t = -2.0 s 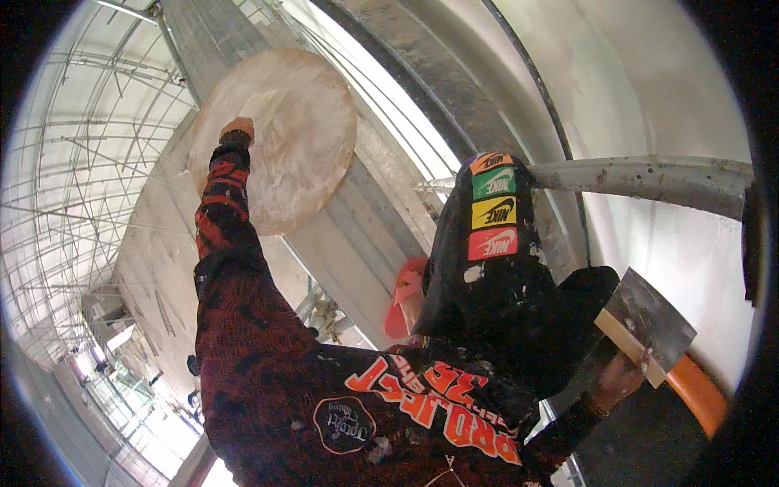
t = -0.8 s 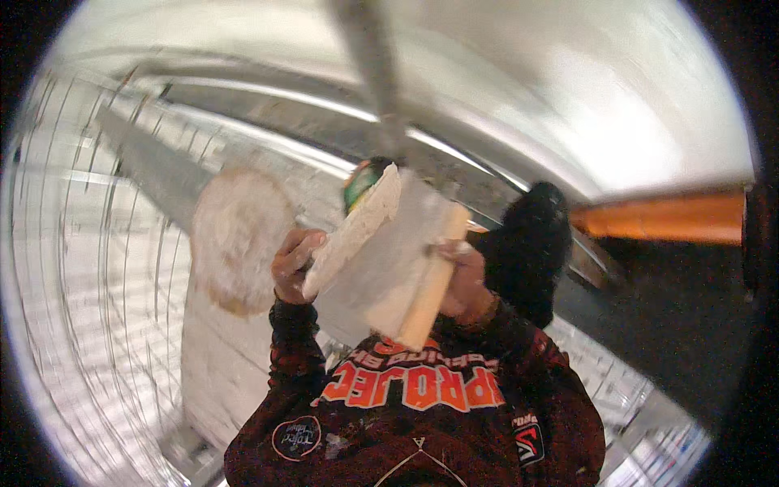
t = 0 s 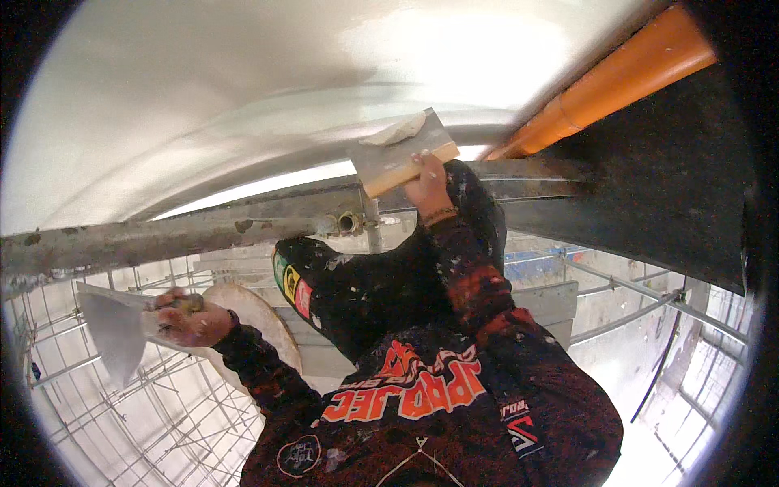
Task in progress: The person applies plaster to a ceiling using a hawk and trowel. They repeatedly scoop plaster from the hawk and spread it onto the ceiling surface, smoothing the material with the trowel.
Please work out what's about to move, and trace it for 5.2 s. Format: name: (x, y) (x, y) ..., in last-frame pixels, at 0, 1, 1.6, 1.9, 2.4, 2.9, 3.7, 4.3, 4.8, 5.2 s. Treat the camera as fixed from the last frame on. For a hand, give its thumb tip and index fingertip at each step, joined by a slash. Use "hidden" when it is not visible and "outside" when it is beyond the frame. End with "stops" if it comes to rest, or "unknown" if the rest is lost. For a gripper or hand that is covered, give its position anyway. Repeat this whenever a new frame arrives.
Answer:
wide rectangular steel scraper with wooden grip: (402, 153) (376, 121) (407, 4) (393, 137) (381, 110) (409, 127) (502, 197) (421, 263) (396, 143) (391, 152)
triangular steel putty knife: (124, 329) (105, 324) (110, 303) (105, 325) (107, 326) (110, 365) (388, 263) (349, 214) (189, 210) (183, 195)
left hand: (163, 301)/(153, 298) (142, 254)/(124, 265) (143, 256)/(135, 248) (144, 254)/(134, 262) (138, 252)/(131, 264) (140, 316)/(141, 301) (346, 301)/(342, 294) (320, 248)/(313, 227) (191, 216)/(177, 210) (190, 213)/(166, 204)
right hand: (404, 169)/(414, 152) (367, 131)/(378, 125) (396, 23)/(414, 16) (385, 144)/(400, 132) (365, 114)/(382, 104) outside (509, 233)/(496, 196) (459, 242)/(444, 225) (394, 147)/(402, 140) (393, 161)/(397, 157)

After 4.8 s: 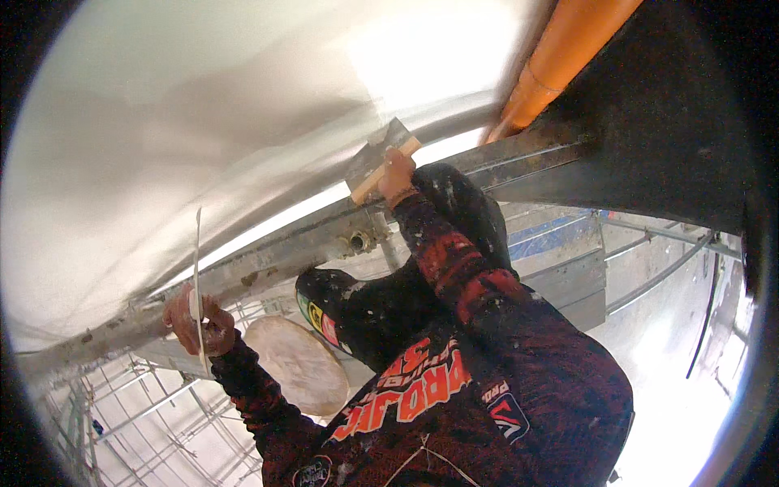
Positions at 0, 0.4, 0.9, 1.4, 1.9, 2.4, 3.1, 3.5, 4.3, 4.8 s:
wide rectangular steel scraper with wooden grip: (381, 161) (386, 165) (374, 142) (300, 32) (369, 163) (362, 133) (225, 24) (353, 174) (197, 81) (310, 303)
triangular steel putty knife: (198, 292) (192, 280) (202, 293) (181, 259) (129, 363) (136, 381) (97, 391) (126, 443) (91, 402) (299, 317)
left hand: (201, 297)/(190, 294) (201, 293)/(181, 289) (197, 294)/(189, 290) (197, 276)/(188, 285) (153, 354)/(146, 332) (159, 359)/(144, 335) (138, 392)/(131, 358) (140, 437)/(118, 403) (120, 380)/(109, 352) (293, 351)/(309, 348)
right hand: (380, 166)/(386, 156) (390, 173)/(394, 168) (377, 145)/(380, 139) (281, 43)/(301, 30) (363, 154)/(368, 151) (359, 130)/(366, 123) (236, 42)/(242, 22) (345, 186)/(356, 175) (189, 100)/(194, 90) (323, 311)/(297, 298)

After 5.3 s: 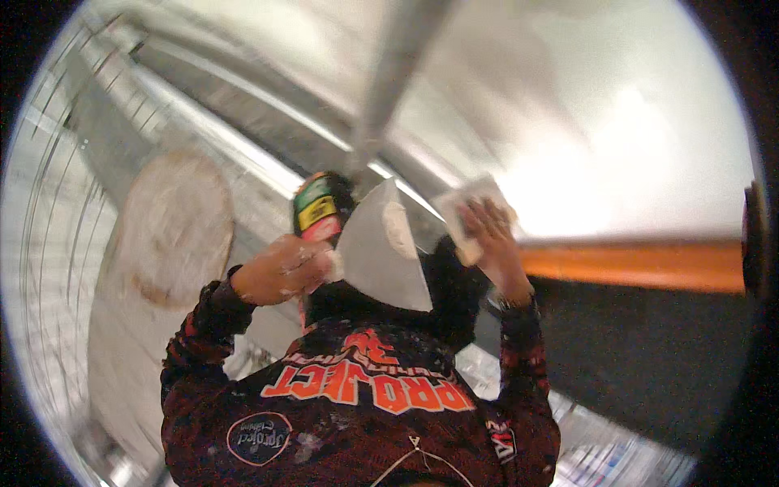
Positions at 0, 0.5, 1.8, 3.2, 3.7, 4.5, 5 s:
wide rectangular steel scraper with wooden grip: (475, 214) (482, 222) (518, 239) (535, 256) (470, 225) (496, 188) (549, 207)
triangular steel putty knife: (381, 252) (162, 226) (171, 253) outside outside outside outside
left hand: (325, 271)/(310, 276) (161, 253)/(158, 249) (161, 275)/(158, 268) (323, 52)/(294, 28) outside outside/(288, 10) (336, 5)/outside
right hand: (469, 243)/(465, 208) (475, 236)/(481, 209) (505, 265)/(512, 255) (540, 273)/(541, 266) (462, 229)/(473, 228) (489, 185)/(499, 190) (545, 205)/(560, 209)

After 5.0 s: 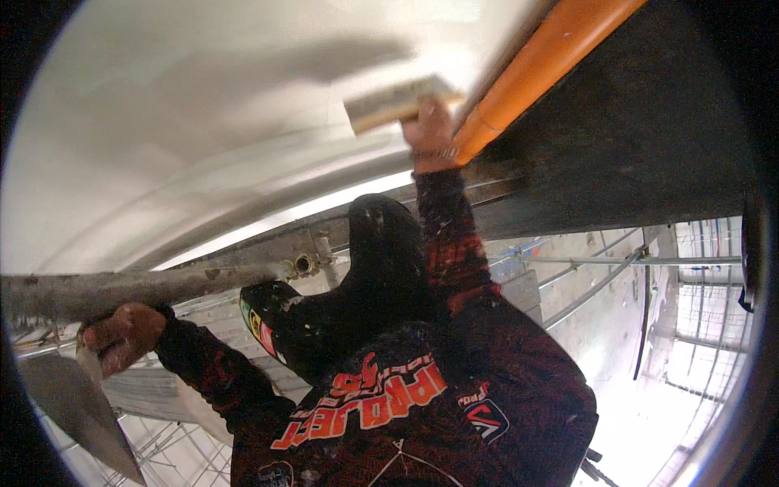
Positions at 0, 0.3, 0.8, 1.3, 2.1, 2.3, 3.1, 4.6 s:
wide rectangular steel scraper with wooden grip: (402, 105) (381, 168) (369, 118) (420, 50) (326, 144) (326, 81) (420, 297) (396, 168)
triangular steel putty knife: (75, 408) (71, 412) (84, 411) (76, 388) (81, 422) (73, 386) (332, 245) (284, 238)
left hand: (86, 320)/(82, 334) (82, 347)/(83, 354) (83, 332)/(88, 329) (83, 322)/(89, 311) (85, 346)/(82, 337) (86, 318)/(85, 310) (300, 285)/(307, 306) (300, 267)/(286, 267)
right hand: (397, 108)/(413, 94) (375, 176)/(387, 162) (359, 126)/(380, 113) (406, 65)/(431, 50) (316, 152)/(332, 143) (313, 95)/(346, 78) (444, 311)/(405, 302) (396, 179)/(406, 168)

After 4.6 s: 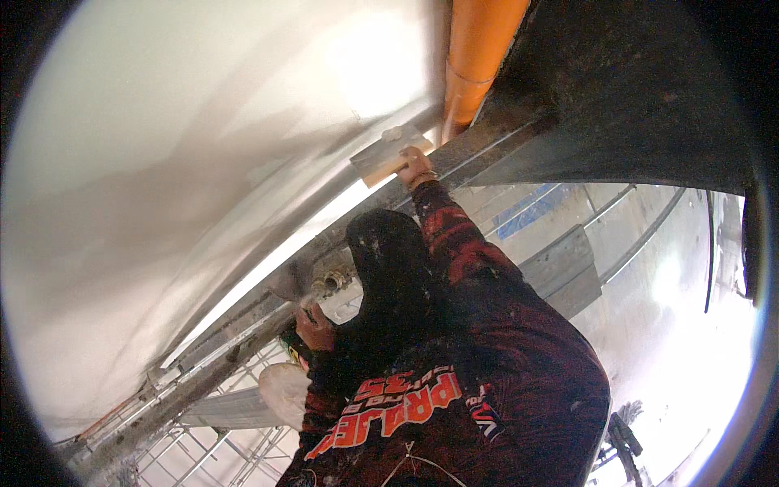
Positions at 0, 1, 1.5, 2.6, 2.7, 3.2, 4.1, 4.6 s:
wide rectangular steel scraper with wooden grip: (389, 156) (303, 39) (394, 149) (367, 162) (372, 166) (342, 164) (329, 299) (419, 224)
triangular steel putty knife: (292, 280) (308, 282) (306, 292) (306, 293) (305, 295) (310, 288) (327, 291) (291, 312)
left hand: (313, 303)/(304, 303) (329, 305)/(326, 304) (325, 312)/(328, 309) (328, 311)/(328, 305) (328, 313)/(328, 308) (329, 310)/(330, 308) (315, 321)/(331, 325) (301, 360)/(299, 347)
right hand: (394, 168)/(401, 152) (307, 32)/(320, 19) (389, 159)/(401, 142) (369, 165)/(378, 149) (370, 177)/(379, 163) (334, 171)/(342, 160) (378, 312)/(343, 309) (429, 259)/(421, 222)

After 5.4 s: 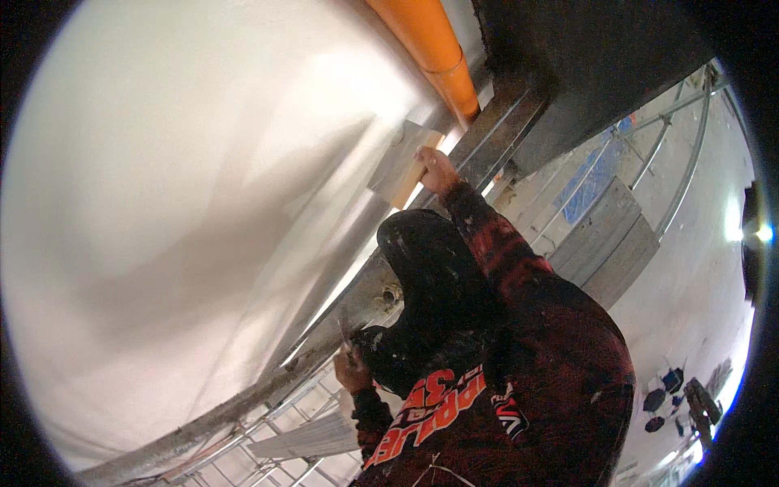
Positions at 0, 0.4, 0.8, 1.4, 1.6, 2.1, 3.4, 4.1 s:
wide rectangular steel scraper with wooden grip: (405, 164) (404, 170) (371, 157) (157, 107) (221, 120) (212, 168) (386, 177) (233, 124)
triangular steel putty knife: (346, 335) (355, 336) (356, 341) (370, 303) (365, 311) (353, 324) (344, 332) (350, 317)
left hand: (356, 349)/(345, 344) (368, 356)/(357, 352) (372, 359)/(363, 355) (380, 337)/(374, 334) (376, 338)/(376, 335) (364, 347)/(377, 343) (354, 355)/(367, 350) (365, 348)/(380, 340)
right hand: (415, 165)/(417, 157) (407, 176)/(409, 160) (370, 147)/(373, 148) (164, 77)/(169, 59) (226, 125)/(200, 93) (238, 202)/(197, 178) (386, 190)/(390, 170) (244, 137)/(255, 95)

